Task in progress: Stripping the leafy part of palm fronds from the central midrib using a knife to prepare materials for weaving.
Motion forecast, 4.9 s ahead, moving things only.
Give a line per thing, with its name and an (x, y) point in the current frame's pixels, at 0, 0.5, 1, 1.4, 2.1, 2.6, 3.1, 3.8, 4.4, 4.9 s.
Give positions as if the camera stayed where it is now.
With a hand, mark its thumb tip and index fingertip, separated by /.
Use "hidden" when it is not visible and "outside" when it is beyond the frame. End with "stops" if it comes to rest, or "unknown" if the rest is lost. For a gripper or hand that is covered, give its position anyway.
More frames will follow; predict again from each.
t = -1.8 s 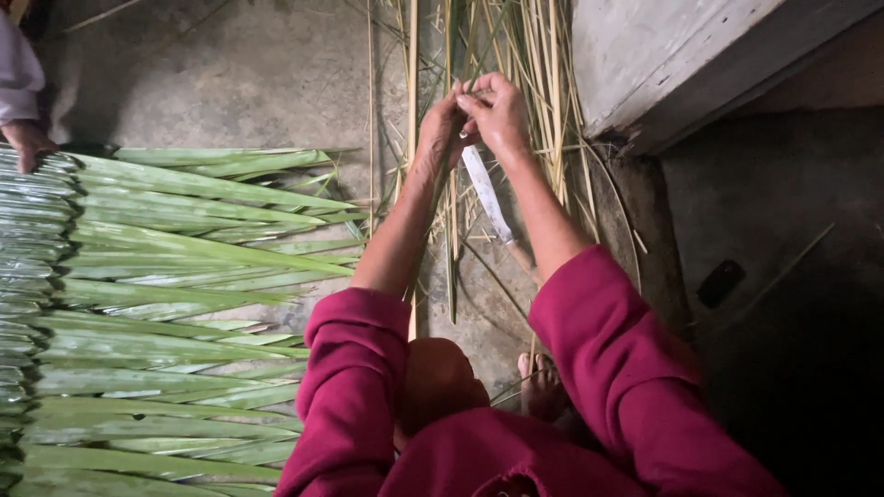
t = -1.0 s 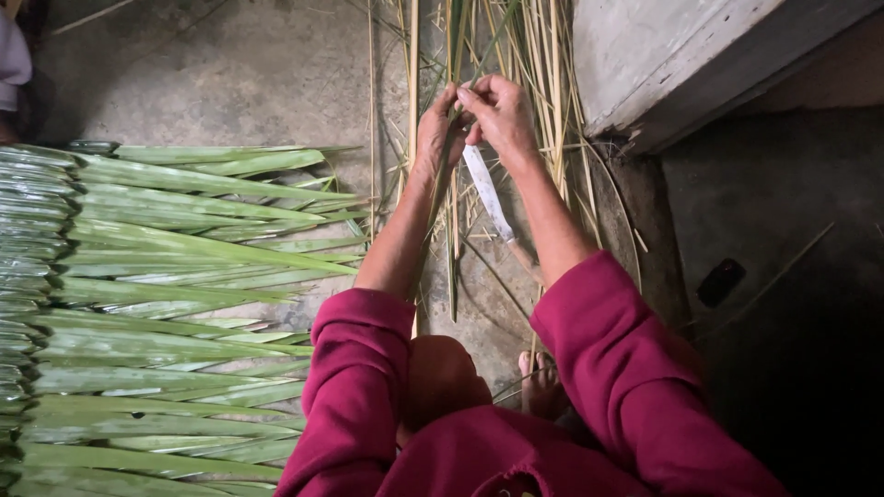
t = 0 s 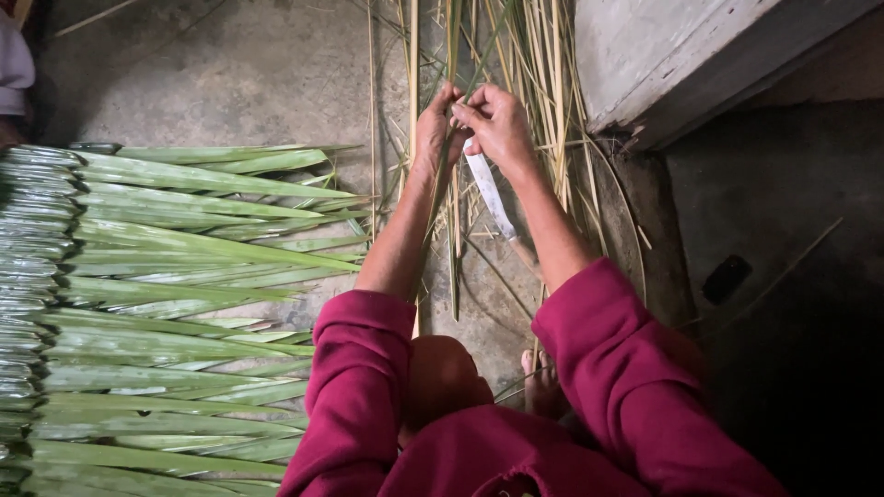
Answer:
thin palm midrib with green strip: (453, 110) (457, 109) (459, 113) (460, 113) (459, 113) (469, 107) (470, 110) (471, 115) (465, 117) (474, 125)
left hand: (444, 85)/(455, 94) (452, 87)/(471, 95) (452, 89)/(470, 96) (451, 93)/(465, 99) (450, 93)/(461, 99) (452, 71)/(476, 82) (468, 85)/(482, 99) (459, 93)/(470, 101) (454, 84)/(463, 91) (469, 104)/(484, 114)
right hand: (457, 112)/(465, 111) (465, 97)/(468, 99) (465, 109)/(472, 113) (463, 115)/(469, 117) (466, 115)/(470, 124) (470, 101)/(474, 100) (469, 108)/(474, 107) (477, 111)/(478, 116) (471, 127)/(477, 122) (478, 119)/(481, 118)

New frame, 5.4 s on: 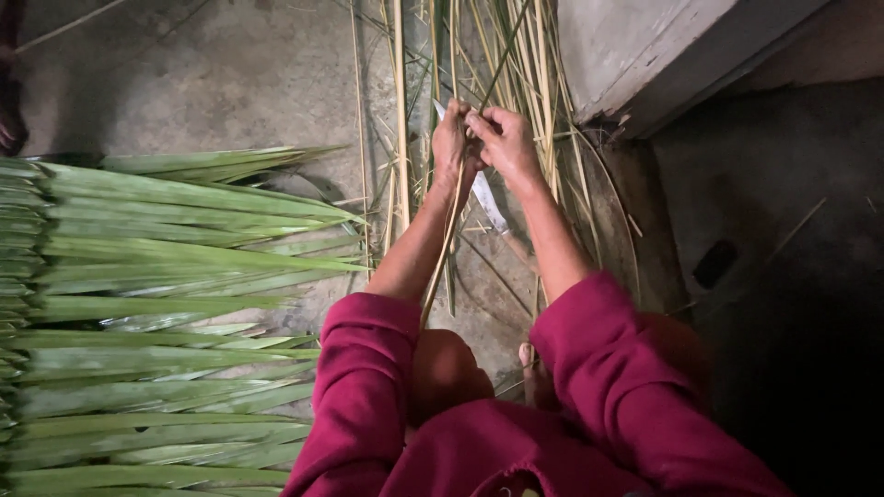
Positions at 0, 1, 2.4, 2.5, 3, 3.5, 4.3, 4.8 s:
thin palm midrib with green strip: (463, 124) (448, 122) (442, 126) (445, 126) (453, 122) (460, 141) (435, 110) (424, 99)
left hand: (447, 101)/(461, 110) (445, 88)/(460, 99) (439, 110)/(444, 124) (445, 113)/(450, 127) (446, 123)/(456, 145) (454, 136)/(465, 151) (430, 90)/(442, 111) (415, 76)/(440, 77)
right hand: (471, 117)/(470, 123) (438, 160)/(454, 125) (428, 194)/(433, 171) (445, 189)/(455, 153) (444, 81)/(452, 40) (450, 105)/(448, 76) (447, 77)/(443, 71) (431, 98)/(423, 79)

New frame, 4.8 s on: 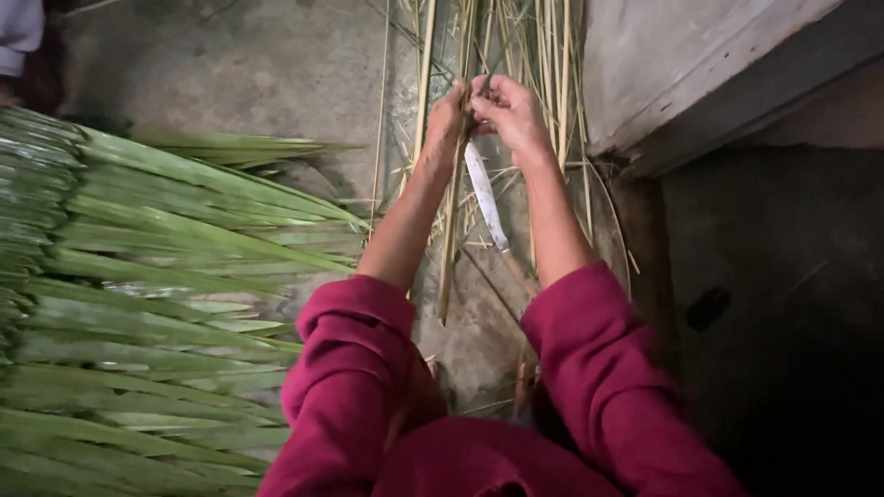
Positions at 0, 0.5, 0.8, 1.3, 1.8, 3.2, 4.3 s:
thin palm midrib with green strip: (464, 105) (462, 102) (462, 102) (473, 96) (474, 105) (476, 120) (471, 118)
left hand: (457, 82)/(480, 87) (450, 78)/(472, 88) (447, 77)/(469, 86) (478, 75)/(491, 91) (466, 81)/(476, 102) (437, 78)/(465, 110) (460, 73)/(474, 101)
right hand: (475, 103)/(470, 84) (447, 162)/(479, 92) (449, 174)/(462, 135) (469, 100)/(486, 79) (457, 155)/(483, 85) (482, 159)/(479, 135) (465, 186)/(475, 118)

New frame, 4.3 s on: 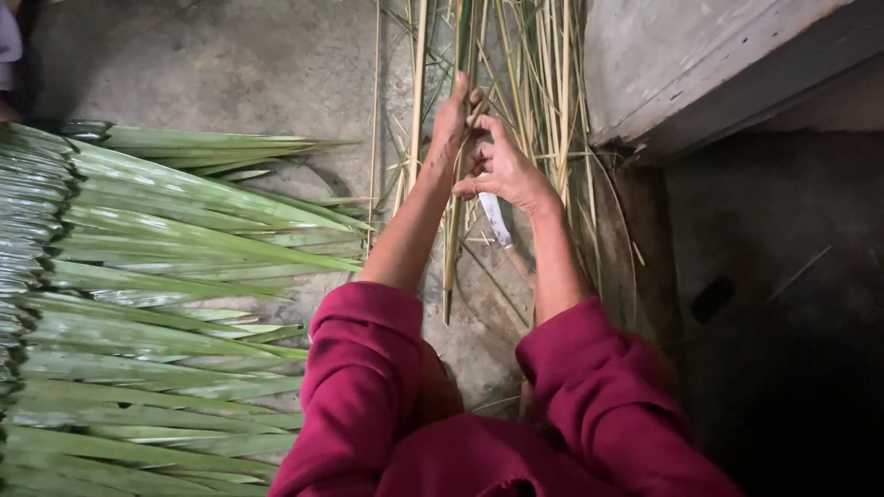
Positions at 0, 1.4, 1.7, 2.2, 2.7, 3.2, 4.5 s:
thin palm midrib with green strip: (467, 121) (474, 99) (469, 100) (461, 111) (466, 115) (463, 123) (474, 123)
left hand: (455, 74)/(470, 102) (469, 81)/(489, 109) (464, 78)/(490, 92) (447, 80)/(469, 101) (443, 91)/(466, 101) (430, 88)/(446, 103) (464, 83)/(478, 100)
right hand: (461, 193)/(470, 122) (480, 97)/(484, 83) (471, 112)/(470, 91) (463, 181)/(453, 92) (475, 180)/(458, 103) (473, 170)/(467, 98) (477, 176)/(473, 195)

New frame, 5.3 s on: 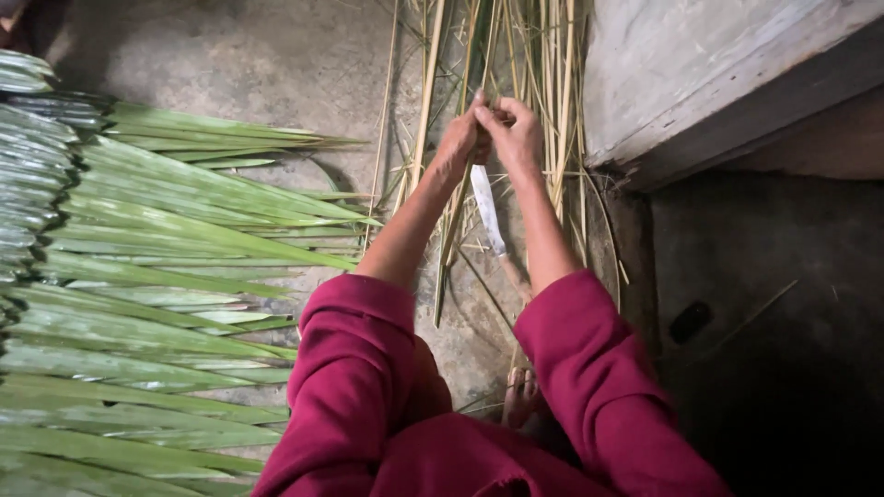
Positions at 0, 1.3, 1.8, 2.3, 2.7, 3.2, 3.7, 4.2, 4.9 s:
thin palm midrib with green strip: (477, 105) (474, 113) (477, 118) (471, 119) (461, 117) (479, 106) (484, 116) (483, 118) (485, 110)
left hand: (477, 90)/(502, 126) (457, 77)/(468, 104) (446, 87)/(468, 101) (441, 74)/(458, 97) (441, 61)/(463, 88) (465, 66)/(484, 96) (458, 77)/(477, 98) (448, 79)/(468, 94) (471, 64)/(496, 86)
right hand: (493, 112)/(495, 123) (466, 189)/(480, 110) (474, 179)/(482, 135) (475, 169)/(477, 140) (458, 188)/(468, 131) (473, 154)/(481, 108) (478, 164)/(484, 114) (487, 152)/(488, 129) (477, 166)/(483, 128)

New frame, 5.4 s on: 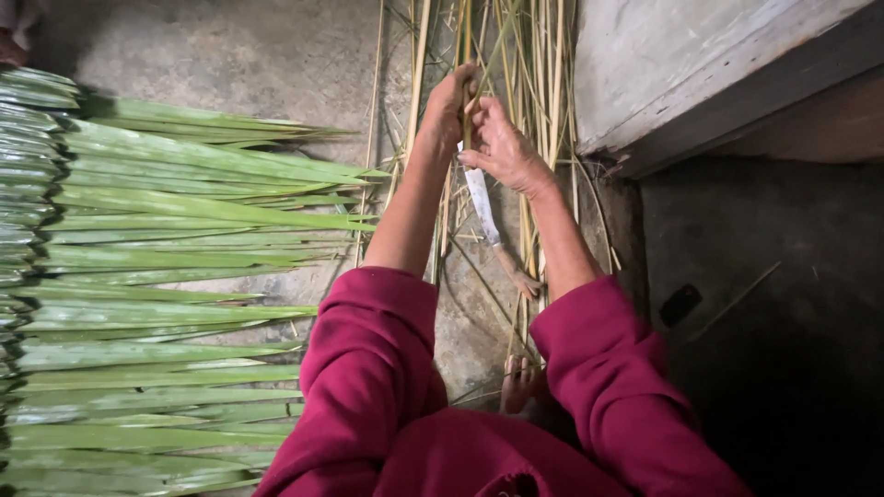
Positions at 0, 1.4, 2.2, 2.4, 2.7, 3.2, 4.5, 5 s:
thin palm midrib with green strip: (468, 102) (466, 103) (467, 105) (468, 106) (468, 106) (472, 107) (485, 113) (489, 112)
left hand: (465, 63)/(466, 85) (449, 56)/(475, 75) (456, 63)/(474, 84) (455, 65)/(475, 87) (454, 70)/(476, 95) (444, 79)/(468, 104) (448, 78)/(475, 97) (456, 74)/(480, 95)
right hand: (463, 159)/(470, 106) (456, 160)/(459, 110) (475, 109)/(470, 109) (474, 105)/(465, 109) (474, 102)/(470, 111) (481, 102)/(479, 107) (499, 96)/(493, 105) (508, 95)/(501, 105)

